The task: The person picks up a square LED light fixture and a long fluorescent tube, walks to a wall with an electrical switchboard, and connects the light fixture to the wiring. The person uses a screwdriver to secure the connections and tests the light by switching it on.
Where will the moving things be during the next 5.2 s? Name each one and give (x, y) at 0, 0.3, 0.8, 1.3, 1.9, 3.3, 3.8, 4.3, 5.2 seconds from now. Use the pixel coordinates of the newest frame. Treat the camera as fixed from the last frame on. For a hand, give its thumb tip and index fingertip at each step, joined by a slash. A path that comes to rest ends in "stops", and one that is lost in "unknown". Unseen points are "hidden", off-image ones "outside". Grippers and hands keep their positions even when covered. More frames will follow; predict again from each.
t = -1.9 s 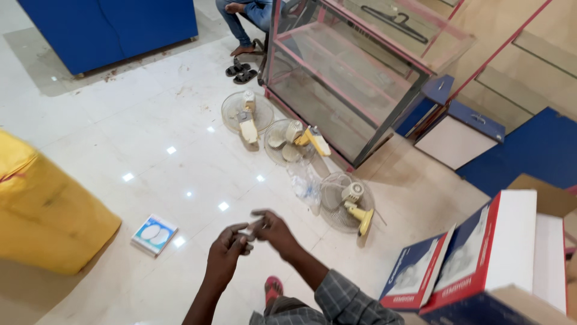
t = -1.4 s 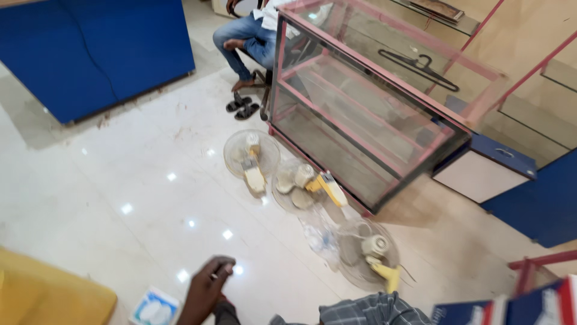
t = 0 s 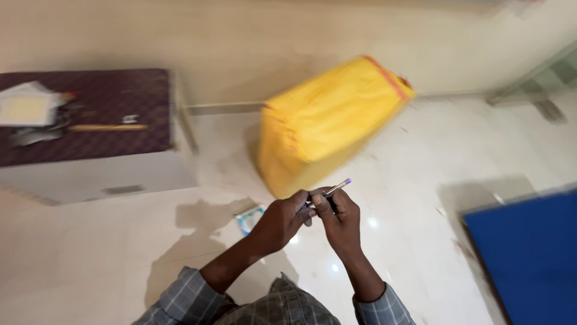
clear pen with purple end: (330, 191) (169, 150) (42, 34) outside outside outside outside outside hidden
purple pen cap: (305, 206) (143, 173) outside outside outside outside outside outside hidden
left hand: (314, 208)/(311, 206) (145, 175)/(150, 177) outside outside outside outside outside outside outside
right hand: (320, 198)/(316, 195) (157, 152)/(159, 159) (31, 29)/(29, 38) outside outside outside outside outside (13, 139)/(9, 142)

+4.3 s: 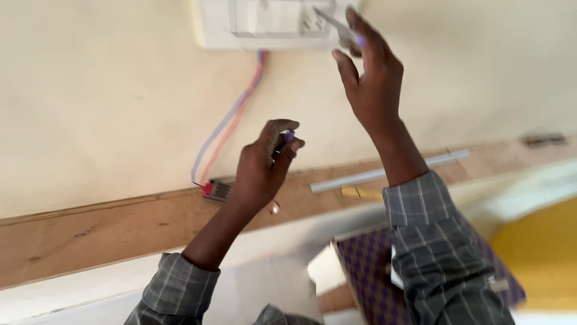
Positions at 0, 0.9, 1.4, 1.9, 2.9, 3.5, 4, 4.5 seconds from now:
clear pen with purple end: (339, 26) hidden hidden hidden hidden hidden hidden (315, 26)
white square LED panel light: (420, 281) (420, 281) (423, 279) (434, 288) (466, 307) (384, 192) (305, 178) (296, 185)
small white LED driver with wire leads: hidden hidden hidden (450, 286) (452, 277) (469, 157) (366, 111) (333, 92)
left hand: (297, 145)/(293, 129) (395, 277)/(396, 278) (404, 286)/(402, 285) (413, 278)/(405, 278) (435, 310)/(443, 304) (350, 187)/(355, 178) (267, 168)/(268, 161) (257, 160)/(259, 148)
right hand: (336, 52)/(350, 19) (431, 318)/(428, 322) (422, 309)/(419, 309) outside (454, 284)/(449, 280) (460, 173)/(465, 156) (363, 129)/(368, 106) (330, 112)/(335, 88)

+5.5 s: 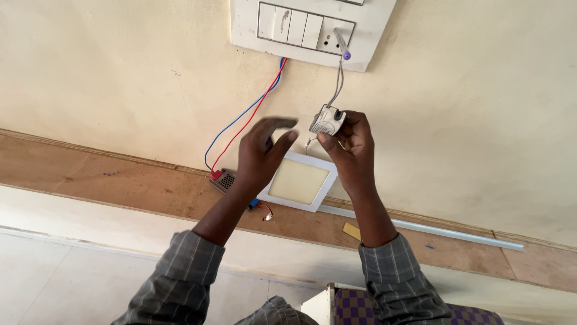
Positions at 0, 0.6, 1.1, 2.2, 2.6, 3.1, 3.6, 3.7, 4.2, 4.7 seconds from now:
purple pen cap: (269, 143) (296, 93) (297, 78) (295, 70) (295, 67) (292, 64) (294, 61) (295, 61) stops
small white LED driver with wire leads: (327, 121) (324, 126) (319, 114) (315, 114) (316, 108) stops
left hand: (293, 136)/(292, 124) (326, 93)/(325, 92) (324, 72)/(323, 79) (321, 70)/(322, 69) (322, 63)/(318, 62) (317, 57)/(317, 46) (321, 55)/(309, 56) stops
right hand: (321, 134)/(334, 116) (342, 99)/(340, 95) (342, 67)/(340, 79) (340, 70)/(336, 80) (342, 65)/(339, 77) (342, 62)/(336, 75) (339, 61)/(334, 75) (339, 59)/(333, 74) stops

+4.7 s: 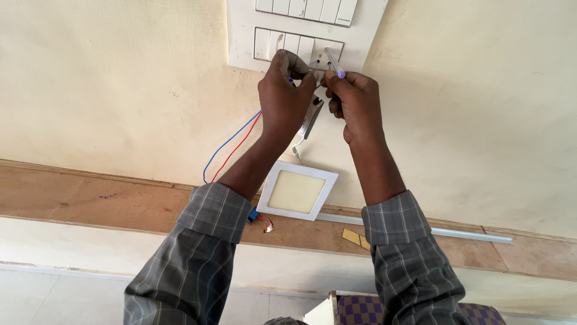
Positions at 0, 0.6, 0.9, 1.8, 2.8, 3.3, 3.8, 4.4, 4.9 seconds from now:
left hand: (314, 72)/(302, 73) (317, 73)/(306, 71) (318, 73)/(310, 69) (280, 87)/(298, 64) (283, 76)/(301, 47) (284, 71)/(303, 44) (277, 85)/(299, 57) (287, 90)/(284, 85) (289, 88)/(298, 73)
right hand: (328, 72)/(324, 85) (323, 65)/(324, 83) (336, 69)/(334, 84) (400, 263)/(395, 259) (354, 258)/(351, 255) (339, 240)/(337, 242) (328, 234)/(327, 238) (330, 233)/(331, 236) (339, 179)/(339, 181)

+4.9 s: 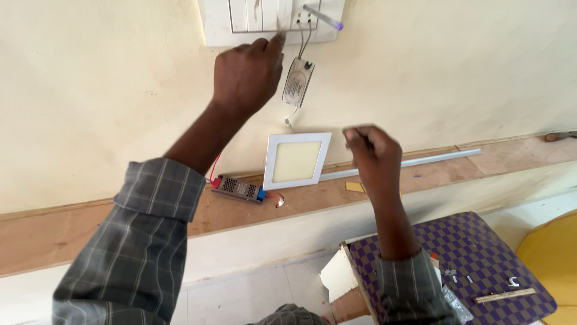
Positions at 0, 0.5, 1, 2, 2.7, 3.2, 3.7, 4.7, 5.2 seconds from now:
left hand: (275, 55)/(281, 36) (305, 36)/(295, 47) (300, 37)/(292, 45) (302, 38)/(293, 44) (300, 36)/(290, 41) stops
right hand: (348, 131)/(346, 134) (321, 32)/(318, 49) (313, 31)/(313, 44) stops

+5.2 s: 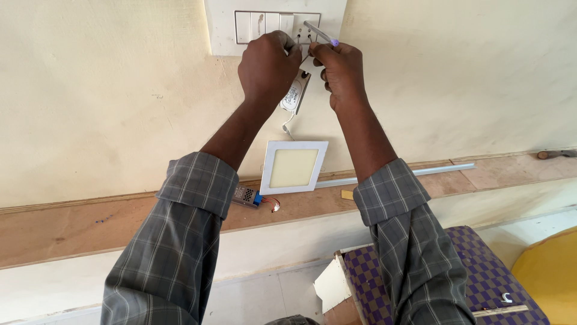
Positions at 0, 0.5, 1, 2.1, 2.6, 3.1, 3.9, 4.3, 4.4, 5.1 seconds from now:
purple pen cap: hidden hidden hidden hidden hidden hidden hidden (291, 171) (317, 180) hidden
white square LED panel light: (293, 167) (293, 167) (293, 167) (293, 167) (293, 167) (293, 168) (294, 168) (325, 183) (345, 200) outside
small white LED driver with wire leads: (295, 92) (295, 94) (294, 92) (303, 93) (303, 92) (303, 111) (316, 172) (335, 204) (367, 223) outside
left hand: (299, 49)/(291, 55) (301, 49)/(292, 57) (296, 49)/(289, 56) (303, 50)/(296, 57) (304, 49)/(296, 56) (312, 68)/(307, 73) (273, 162)/(262, 149) (313, 169)/(306, 163) (340, 180)/(335, 175) (423, 282)/(423, 287)
right hand: (314, 46)/(312, 55) (312, 46)/(312, 56) (314, 48)/(313, 57) (315, 42)/(315, 52) (316, 42)/(315, 52) (322, 61)/(318, 72) (330, 154)/(330, 154) (357, 182)/(359, 176) (376, 204)/(377, 199) outside

